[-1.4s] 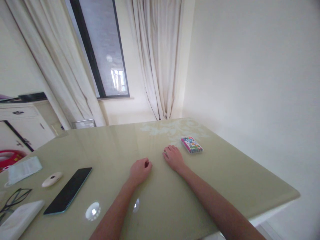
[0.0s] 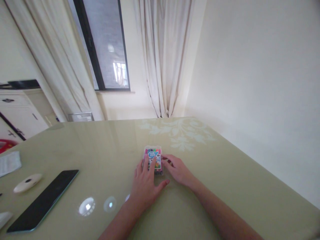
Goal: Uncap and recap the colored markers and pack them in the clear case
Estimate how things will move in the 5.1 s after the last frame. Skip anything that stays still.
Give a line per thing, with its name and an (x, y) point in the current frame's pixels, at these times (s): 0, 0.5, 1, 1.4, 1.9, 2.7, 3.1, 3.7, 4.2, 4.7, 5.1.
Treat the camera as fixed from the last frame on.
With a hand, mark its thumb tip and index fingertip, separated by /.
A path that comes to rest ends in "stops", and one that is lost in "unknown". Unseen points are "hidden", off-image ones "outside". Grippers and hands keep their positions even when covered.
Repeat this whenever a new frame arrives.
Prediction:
clear plastic marker case: (154, 161) (159, 160) (160, 164) (159, 166) (160, 166) (161, 162) (158, 167) (170, 167) (173, 169) (181, 174) (186, 175)
pink and orange marker pair: hidden hidden hidden hidden hidden hidden (151, 155) (153, 166) (155, 169) (162, 167) (167, 173)
green and dark blue marker pair: hidden hidden hidden hidden hidden hidden (154, 162) (160, 167) (162, 170) (168, 175) (174, 186)
light blue and magenta marker pair: hidden hidden hidden hidden hidden hidden (155, 166) (165, 168) (169, 170) (177, 184) (182, 186)
dark green and red marker pair: hidden hidden hidden hidden hidden hidden hidden (181, 167) (184, 168) (191, 167) (196, 170)
purple marker: hidden hidden hidden hidden hidden hidden hidden (186, 166) (188, 168) (196, 170) (201, 171)
yellow marker: hidden hidden hidden (160, 166) (162, 167) (162, 164) (167, 169) (189, 166) (191, 168) (199, 170) (204, 171)
left hand: (165, 178)/(156, 158) (157, 168)/(158, 157) (159, 172)/(159, 159) (159, 172)/(161, 161) (160, 175)/(162, 162) (151, 162)/(160, 158) (144, 157)/(151, 155) (148, 158)/(152, 160) (154, 165)/(153, 169) (175, 198)/(174, 181) (177, 199)/(175, 183)
right hand: (162, 161)/(159, 157) (162, 166)/(156, 159) (165, 163)/(157, 158) (171, 158)/(166, 151) (171, 154)/(167, 148) (171, 151)/(168, 147) (173, 151)/(169, 146) (180, 147)/(179, 145) (184, 145)/(182, 143) (168, 159)/(161, 160) (165, 161)/(162, 165)

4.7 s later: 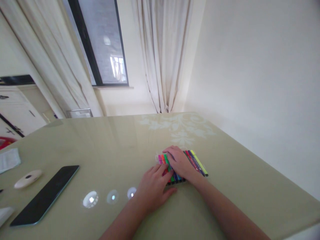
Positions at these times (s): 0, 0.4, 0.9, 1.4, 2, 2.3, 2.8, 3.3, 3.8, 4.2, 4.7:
pink and orange marker pair: (162, 161) (167, 168) (169, 168) (171, 167) (167, 164) (154, 157) (137, 159) (134, 163) stops
green and dark blue marker pair: (170, 169) (176, 180) (176, 175) (176, 175) (176, 175) (176, 175) (176, 175) (176, 175) (178, 170) stops
light blue and magenta marker pair: (178, 177) (183, 180) (184, 174) stops
left hand: (176, 190)/(174, 175) (178, 191)/(175, 176) (177, 190)/(175, 171) (176, 190)/(177, 172) (168, 172)/(175, 162) (150, 166)/(159, 150) (136, 163)/(137, 156) (173, 182)/(170, 168) (173, 188)/(168, 172) stops
right hand: (168, 154)/(162, 154) (165, 156)/(163, 159) (164, 154)/(165, 158) (166, 150)/(168, 153) (169, 145)/(173, 156) (171, 144)/(168, 147) (168, 150)/(170, 159) (166, 151)/(169, 158) (168, 148)/(170, 153) (165, 151)/(168, 156) (168, 148)/(171, 151)

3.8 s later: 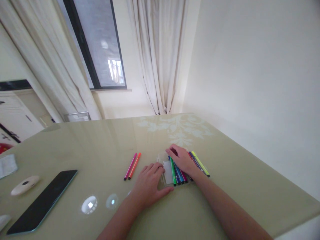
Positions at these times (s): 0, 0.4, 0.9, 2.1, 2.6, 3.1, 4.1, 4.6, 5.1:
green and dark blue marker pair: (174, 171) (174, 173) (175, 172) (126, 151) (132, 157) (132, 155) (128, 160) stops
light blue and magenta marker pair: (182, 176) (182, 176) (182, 176) (182, 176) (182, 176) (182, 176) (189, 181) (188, 178) (182, 172)
left hand: (172, 189)/(167, 174) (172, 188)/(166, 173) (172, 188)/(167, 174) (127, 159)/(127, 157) (137, 162)/(129, 163) (133, 162)/(130, 157) (173, 183)/(173, 168) stops
right hand: (167, 149)/(169, 155) (164, 153)/(166, 157) (167, 149)/(170, 152) (176, 143)/(175, 152) (170, 150)/(173, 157) (168, 152)/(172, 156) (168, 147)/(172, 153) (175, 140)/(177, 150) (176, 139)/(178, 149)

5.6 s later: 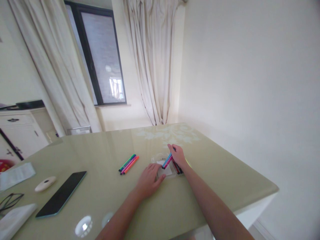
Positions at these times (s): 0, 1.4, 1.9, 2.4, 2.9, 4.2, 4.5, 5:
light blue and magenta marker pair: (168, 160) (139, 160) (130, 162) stops
brown and black marker pair: hidden (176, 166) (176, 166) (176, 167) (175, 157) (131, 162) stops
dark green and red marker pair: hidden hidden hidden hidden hidden (182, 169) (182, 168) (179, 159)
left hand: (164, 175)/(163, 167) (136, 166)/(138, 162) (147, 168)/(148, 159) (164, 181)/(164, 169) (163, 181)/(163, 167) (160, 179)/(162, 169) (161, 179)/(163, 172) (164, 182)/(162, 167)
right hand: (169, 144)/(172, 152) (170, 150)/(171, 157) (169, 152)/(170, 158) (168, 151)/(171, 156) (176, 141)/(180, 150) (172, 151)/(174, 156) (171, 148)/(175, 153) (179, 140)/(184, 150)

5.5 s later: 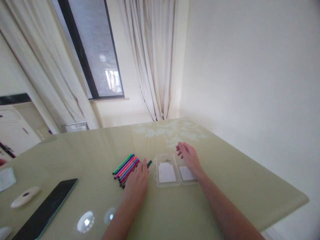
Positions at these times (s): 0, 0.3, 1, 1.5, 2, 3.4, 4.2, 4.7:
dark green and red marker pair: (149, 165) (143, 167) (133, 175) (133, 175) (133, 175) (133, 175) (133, 175) (139, 165)
purple marker: (193, 169) (193, 169) (194, 174) (194, 174) (182, 167) (144, 168) (144, 169) (142, 167)
yellow marker: (197, 171) (197, 171) (197, 173) (197, 175) (185, 171) (145, 170) (145, 171) (143, 169)
left hand: (144, 171)/(146, 161) (140, 171)/(139, 163) (167, 187)/(168, 175) (166, 186)/(168, 178) (168, 183)/(168, 175) (142, 174)/(139, 170) (145, 172)/(135, 162) (140, 171)/(134, 160)
right hand: (179, 144)/(176, 151) (187, 145)/(187, 155) (182, 149)/(184, 156) (178, 146)/(185, 154) (183, 141)/(188, 154) (165, 154)/(163, 162) (165, 159)/(165, 160) (174, 163)/(171, 156)

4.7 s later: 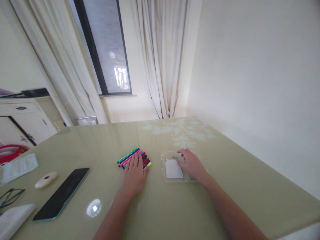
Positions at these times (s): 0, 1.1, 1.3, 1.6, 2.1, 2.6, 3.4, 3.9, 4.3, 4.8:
clear plastic marker case: (183, 166) (197, 159) (198, 158) (202, 158) stops
dark green and red marker pair: (146, 161) hidden hidden hidden (135, 169) stops
purple marker: (147, 163) hidden hidden hidden (133, 175) (133, 175) (133, 175) (142, 168) (153, 166) (146, 165)
yellow marker: (149, 165) (148, 166) (149, 166) (152, 165) (157, 166) (156, 165) (159, 178) (156, 184) stops
yellow marker cap: (150, 164) (149, 165) (149, 165) (154, 163) (159, 165) (159, 163) (170, 152) stops
purple marker cap: hidden hidden hidden hidden hidden hidden (146, 163) (147, 164) (160, 162) (166, 152)
left hand: (146, 166)/(140, 156) (145, 167)/(144, 167) (146, 167)/(145, 168) (151, 165)/(150, 166) (160, 167)/(160, 168) (158, 166)/(158, 165) (162, 178)/(162, 177) (143, 168)/(142, 168) (154, 165)/(154, 167) (154, 165)/(151, 163)
right hand: (180, 162)/(177, 154) (195, 154)/(191, 150) (197, 153)/(193, 149) (199, 152)/(195, 147) (161, 166)/(157, 166) (161, 159)/(159, 161) (172, 152)/(170, 153) (166, 152)/(164, 153) (156, 163)/(154, 165) (166, 152)/(165, 153)

